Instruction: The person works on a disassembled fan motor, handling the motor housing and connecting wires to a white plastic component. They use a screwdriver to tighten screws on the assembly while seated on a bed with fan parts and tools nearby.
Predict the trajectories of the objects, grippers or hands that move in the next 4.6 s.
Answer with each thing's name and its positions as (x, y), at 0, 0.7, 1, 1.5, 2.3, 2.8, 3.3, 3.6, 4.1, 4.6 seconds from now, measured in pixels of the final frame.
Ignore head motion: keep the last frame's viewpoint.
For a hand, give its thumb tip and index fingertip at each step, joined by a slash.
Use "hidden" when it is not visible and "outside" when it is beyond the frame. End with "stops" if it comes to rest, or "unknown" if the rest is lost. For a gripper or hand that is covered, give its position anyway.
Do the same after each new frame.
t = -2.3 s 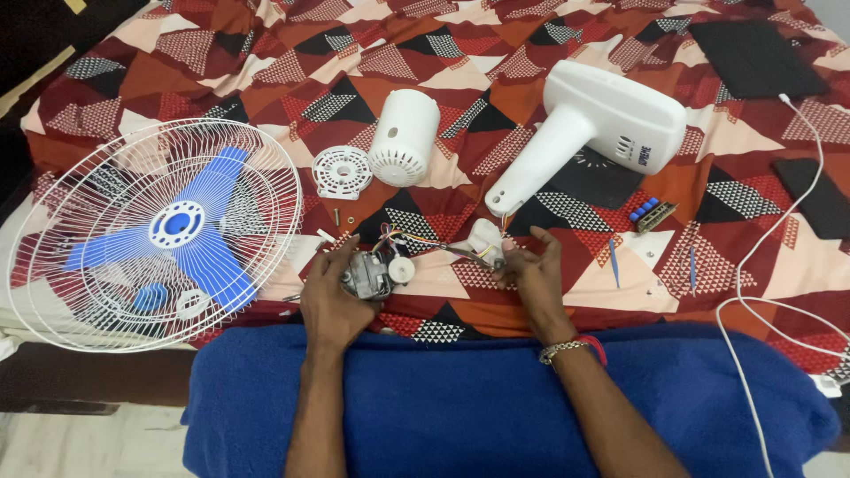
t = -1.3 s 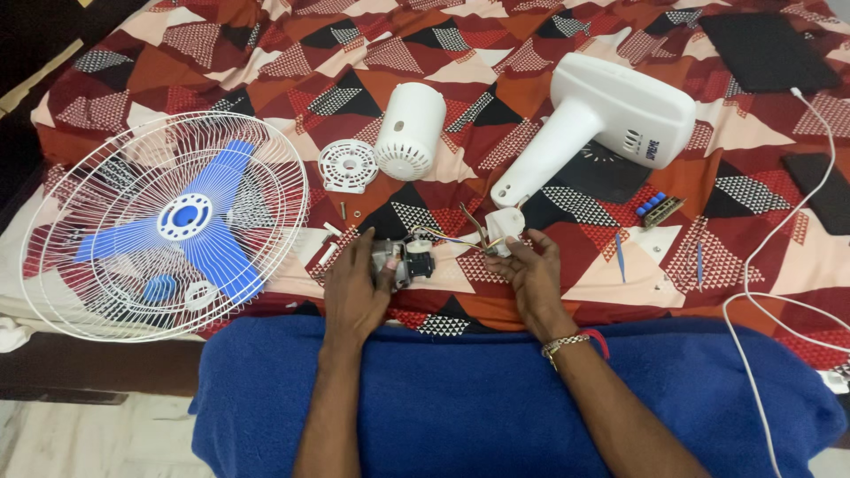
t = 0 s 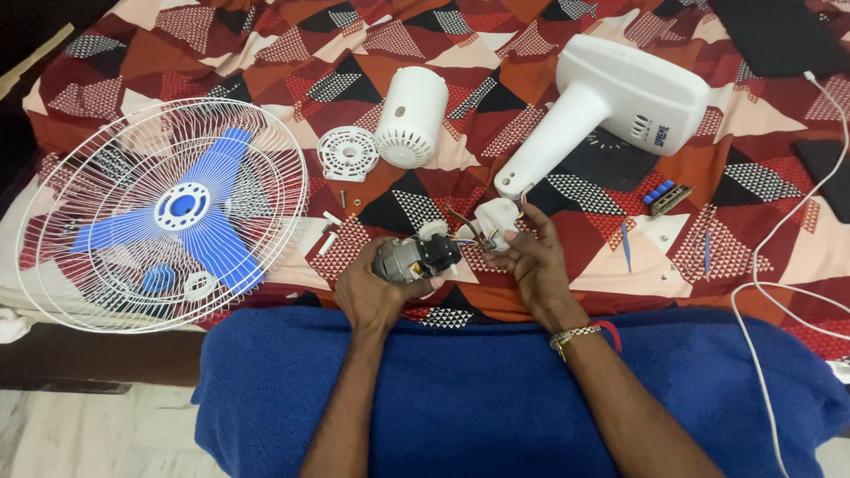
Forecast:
grey metal fan motor: (409, 259) (401, 253) (407, 257) (408, 260) (407, 266) (411, 272) (426, 270) (430, 268) (447, 263) (464, 248)
white plastic neck joint with wires: (497, 220) (491, 231) (499, 224) (523, 217) (518, 226) (526, 234) stops
left hand: (439, 283)/(392, 243) (421, 273)/(380, 241) (428, 282)/(397, 242) (437, 281)/(387, 238) (425, 308)/(375, 213) (420, 309)/(396, 241) (437, 301)/(409, 236) (446, 299)/(416, 234) (339, 235)/(351, 234) (379, 256)/(421, 258)
right hand: (513, 234)/(521, 208) (487, 244)/(502, 242) (503, 231)/(514, 239) (525, 229)/(535, 240) (520, 239)/(526, 227) (458, 304)/(459, 260) (435, 304)/(444, 246) (449, 299)/(458, 248) (470, 261)/(473, 257) (504, 233)/(489, 240)

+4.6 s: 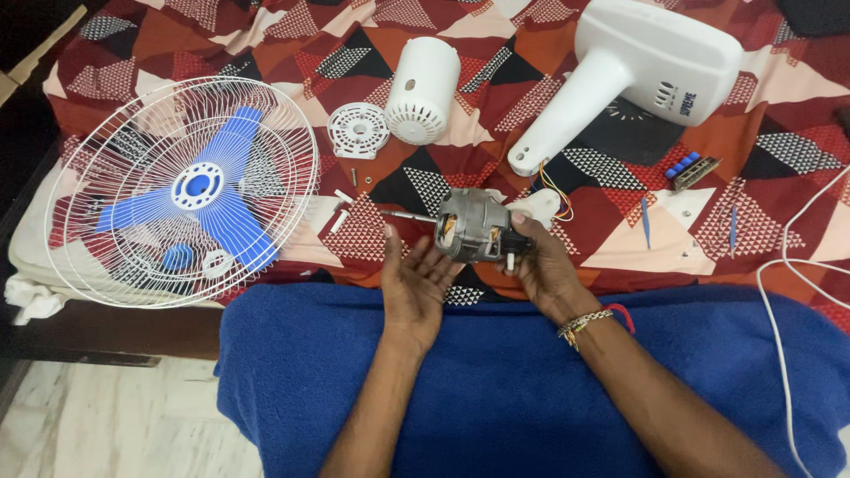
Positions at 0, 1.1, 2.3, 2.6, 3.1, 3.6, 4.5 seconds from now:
grey metal fan motor: (475, 228) (413, 246) (410, 243) (395, 247) (395, 259) (405, 259) (436, 259)
white plastic neck joint with wires: (538, 208) (531, 216) (516, 217) (553, 202) (552, 205) (551, 207) (552, 199)
left hand: (387, 238)/(432, 240) (375, 236)/(398, 224) (366, 233)/(400, 221) (352, 242)/(384, 216) (348, 262)/(388, 211) (378, 275)/(403, 214) (425, 237)/(433, 224)
right hand: (517, 211)/(502, 220) (559, 197)/(553, 204) (511, 211)/(523, 211) (576, 187)/(547, 186) (579, 191)/(553, 187) (579, 193)/(561, 186) (570, 191)/(552, 191)

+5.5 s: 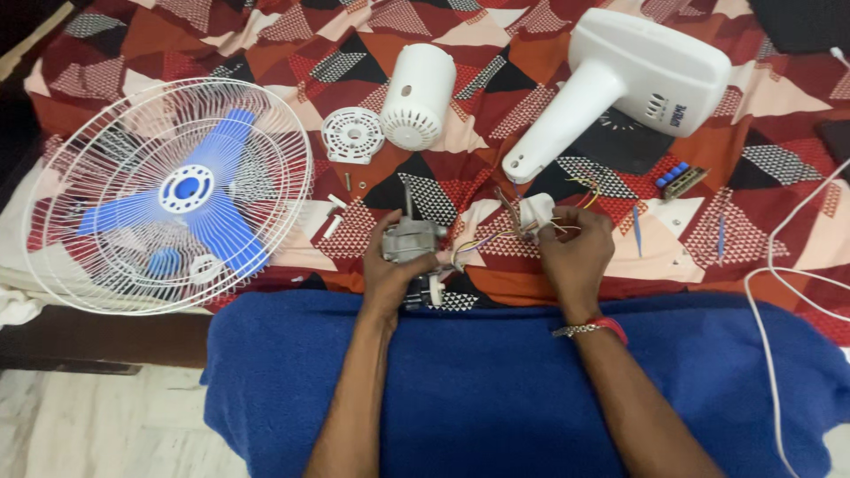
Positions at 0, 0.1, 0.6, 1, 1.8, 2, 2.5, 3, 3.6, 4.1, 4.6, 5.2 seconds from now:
grey metal fan motor: (413, 250) (410, 251) (414, 255) (412, 253) (415, 254) (414, 254) (414, 252) (412, 251) (410, 247) (434, 254) (434, 239) (420, 262)
white plastic neck joint with wires: (535, 214) (533, 213) (532, 214) (523, 213) (505, 225) (504, 233) (489, 247) (488, 236) (494, 233) (503, 232) (514, 229) (515, 216)
left hand: (442, 260)/(408, 212) (437, 259)/(403, 218) (444, 270)/(412, 225) (443, 270)/(409, 226) (444, 267)/(410, 225) (445, 267)/(411, 226) (441, 264)/(408, 225) (443, 264)/(406, 225) (449, 270)/(402, 221) (440, 269)/(447, 239) (430, 267)/(453, 221) (448, 260)/(382, 278)
right hand: (548, 226)/(558, 213) (543, 225)/(559, 217) (545, 214)/(548, 220) (512, 234)/(541, 203) (495, 241)/(524, 244) (501, 234)/(519, 238) (488, 255)/(499, 239) (506, 232)/(501, 235) (517, 222)/(508, 235) (528, 217)/(510, 232) (539, 216)/(520, 227) (515, 217)/(528, 212)

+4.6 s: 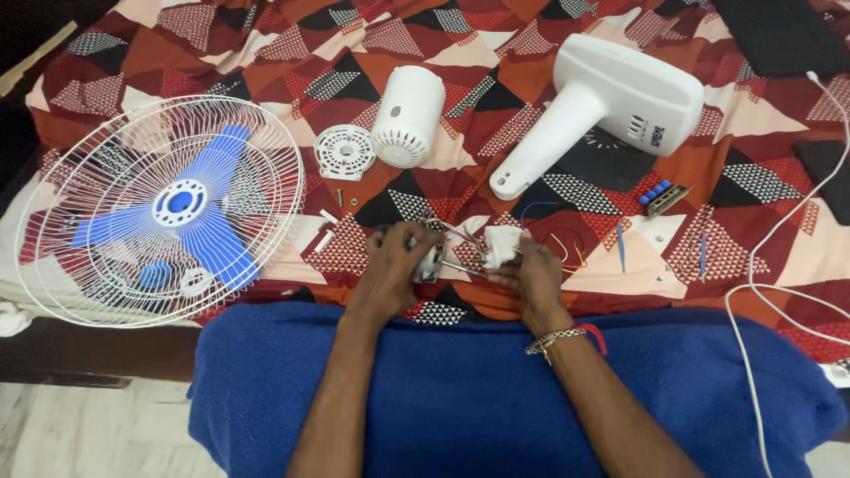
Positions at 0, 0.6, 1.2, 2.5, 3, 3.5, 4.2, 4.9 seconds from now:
grey metal fan motor: (422, 256) (406, 279) (415, 262) (411, 256) (409, 270) (399, 261) (380, 267) (380, 267)
white plastic neck joint with wires: (502, 246) (502, 233) (482, 241) (518, 226) (539, 234) (529, 238) (525, 226) (500, 253)
left hand: (420, 283)/(441, 238) (436, 276)/(373, 294) (449, 274)/(410, 259) (452, 268)/(398, 230) (404, 258)/(425, 247) (436, 276)/(398, 241) (539, 271)/(513, 200) (506, 285)/(492, 234)
right hand: (526, 234)/(508, 244) (501, 234)/(514, 229) (491, 240)/(481, 230) (527, 223)/(524, 212) (549, 230)/(575, 233) (536, 229)/(529, 227) (583, 219)/(529, 214) (548, 220)/(552, 212)

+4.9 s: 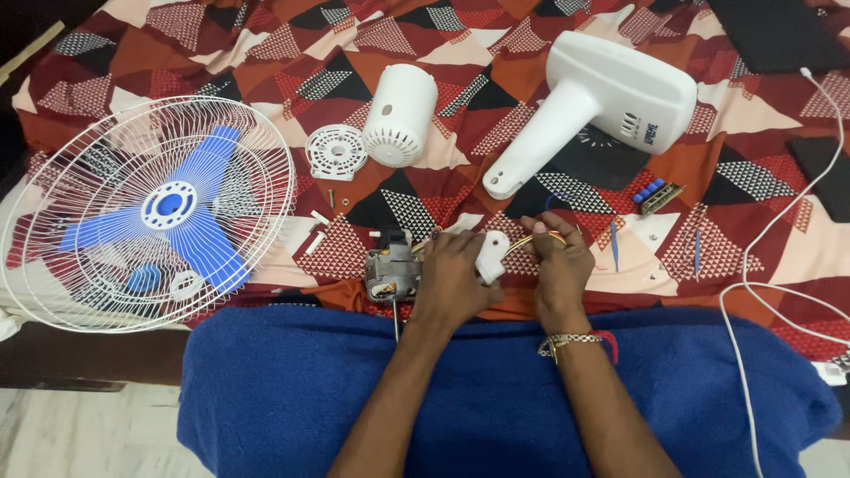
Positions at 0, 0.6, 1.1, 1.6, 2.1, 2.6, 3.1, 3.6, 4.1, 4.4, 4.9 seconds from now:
white plastic neck joint with wires: (491, 256) (485, 261) (465, 258) (457, 252) (463, 252) (474, 258) (473, 255) (471, 264) (478, 268) stops
left hand: (497, 289)/(483, 237) (484, 289)/(476, 237) (460, 282)/(457, 228) (471, 275)/(444, 221) (476, 278)/(452, 220) (450, 275)/(436, 234) (442, 265)/(432, 245) (435, 257)/(428, 239) (421, 255)/(426, 229) (425, 256)/(427, 229) (430, 253)/(425, 235)
right hand: (539, 223)/(544, 215) (555, 218)/(598, 199) (573, 217)/(656, 213) (540, 242)/(611, 206) (483, 241)/(478, 258) (506, 236)/(493, 240) (504, 231)/(492, 249) (479, 240)/(475, 262) (480, 246)/(475, 257) (483, 247)/(477, 258) (486, 238)/(477, 251)

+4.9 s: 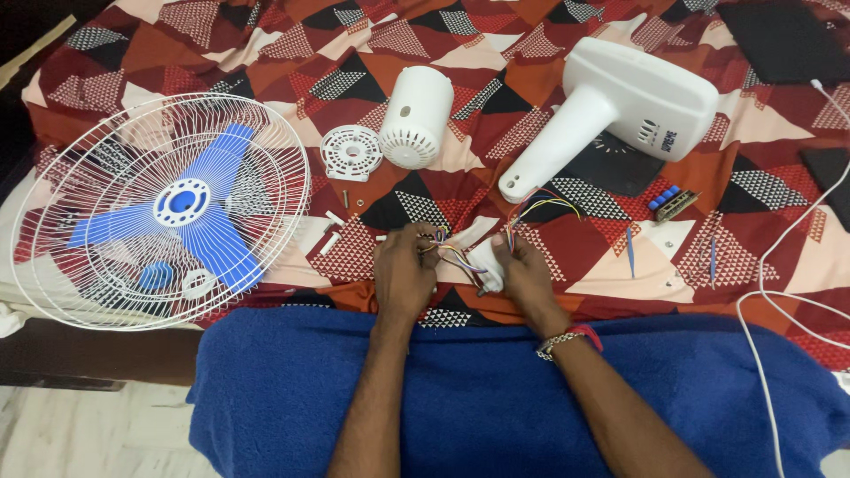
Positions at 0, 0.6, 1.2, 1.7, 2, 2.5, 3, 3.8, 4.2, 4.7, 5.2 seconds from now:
grey metal fan motor: (387, 276) (387, 276) (387, 276) (387, 276) hidden hidden hidden (417, 283) stops
white plastic neck joint with wires: (487, 266) (475, 255) (473, 248) (460, 245) (458, 243) (458, 245) (457, 240) (462, 238) (460, 239) (466, 236) (459, 237)
left hand: (439, 252)/(435, 234) (438, 253)/(440, 228) (492, 283)/(454, 217) (471, 273)/(447, 227) (469, 272)/(443, 225) (468, 273)/(442, 228) (467, 268)/(440, 223) (437, 249)/(437, 232) (431, 240)/(429, 234) (435, 239)/(432, 233) (435, 238)/(435, 228)
right hand: (496, 237)/(486, 251) (488, 240)/(483, 246) (508, 225)/(494, 243) (517, 215)/(513, 236) (538, 214)/(524, 224) (621, 198)/(606, 197) (544, 214)/(540, 218) (469, 246)/(460, 249) (467, 251)/(459, 252) (471, 245)/(465, 247) (466, 251)/(454, 251)

